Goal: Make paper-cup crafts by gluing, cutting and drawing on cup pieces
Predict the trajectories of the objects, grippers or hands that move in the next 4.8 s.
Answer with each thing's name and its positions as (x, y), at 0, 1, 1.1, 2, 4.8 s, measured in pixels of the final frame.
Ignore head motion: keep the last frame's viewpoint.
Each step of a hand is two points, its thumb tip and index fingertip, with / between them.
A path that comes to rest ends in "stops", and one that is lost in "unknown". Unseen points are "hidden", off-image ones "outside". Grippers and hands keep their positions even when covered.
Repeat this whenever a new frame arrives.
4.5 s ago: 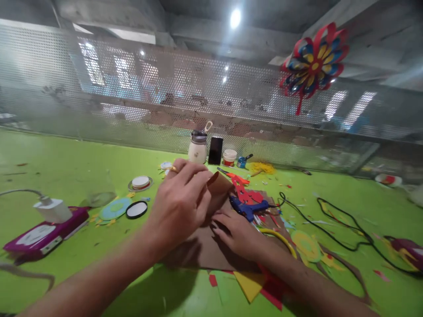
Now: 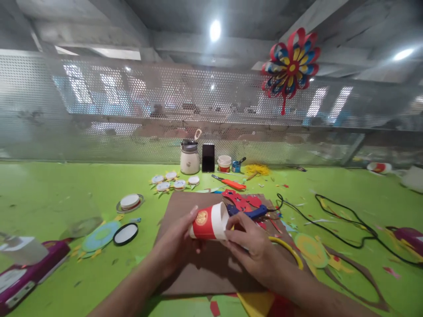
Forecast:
red and white paper cup: (210, 222) (212, 225) (212, 225) (196, 221) (188, 203)
large scissors with red and yellow handles: (281, 253) (281, 253) (281, 253) (254, 254) (242, 250)
left hand: (199, 209)/(210, 224) (216, 236)/(209, 215) (216, 235)/(209, 215) (197, 209)/(197, 217) (182, 201)/(187, 198)
right hand: (227, 240)/(222, 245) (229, 234)/(227, 246) (229, 232)/(225, 240) (252, 243)/(245, 240) (236, 275)/(237, 251)

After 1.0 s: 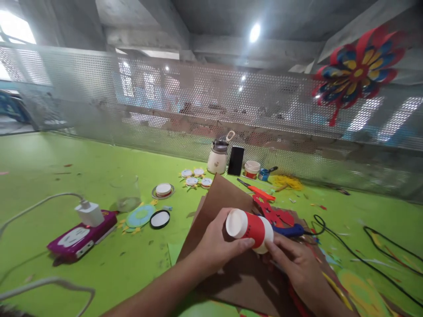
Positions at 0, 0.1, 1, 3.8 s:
red and white paper cup: (250, 230) (250, 230) (232, 222) (222, 201)
large scissors with red and yellow handles: (324, 286) (324, 286) (288, 273) (281, 265)
left hand: (255, 242)/(244, 218) (255, 241)/(244, 218) (233, 209)/(229, 217) (219, 198)/(220, 195)
right hand: (265, 244)/(259, 255) (266, 242)/(257, 249) (285, 259)/(276, 253) (274, 291)/(272, 264)

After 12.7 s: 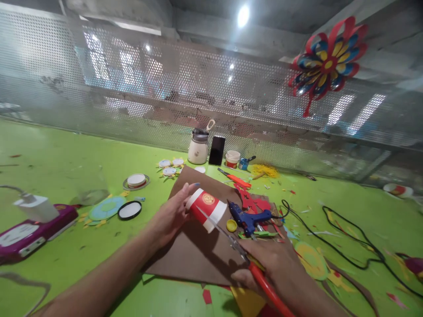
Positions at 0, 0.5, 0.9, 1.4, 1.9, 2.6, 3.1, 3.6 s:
red and white paper cup: (207, 209) (210, 209) (210, 201) (209, 195) (211, 196) (210, 191) (214, 197) (214, 199)
large scissors with red and yellow handles: (246, 258) (258, 251) (261, 243) (258, 236) (254, 237) (244, 240) (248, 233) (249, 235)
left hand: (190, 183)/(201, 186) (203, 196)/(207, 197) (203, 196)/(202, 190) (202, 197)/(197, 186) (202, 197)/(199, 191) (199, 195)/(199, 192) (201, 199)/(204, 196) (200, 201)/(206, 196)
right hand: (233, 271)/(235, 261) (261, 257)/(242, 239) (268, 252)/(253, 239) (272, 244)/(254, 226) (266, 242)/(250, 218) (254, 253)/(239, 223) (255, 243)/(243, 215) (258, 242)/(242, 217)

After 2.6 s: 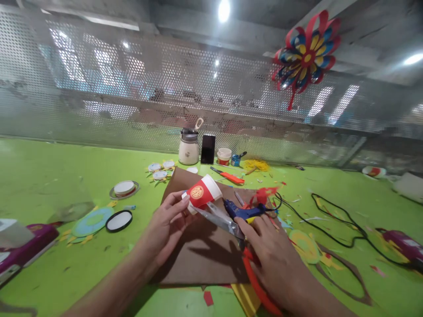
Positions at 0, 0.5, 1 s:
red and white paper cup: (203, 193) (208, 198) (208, 200)
left hand: (192, 198)/(192, 195) (194, 201)/(197, 198) (193, 204)/(200, 198)
right hand: (252, 249)/(235, 221) (252, 238)/(239, 212) (255, 237)/(238, 215)

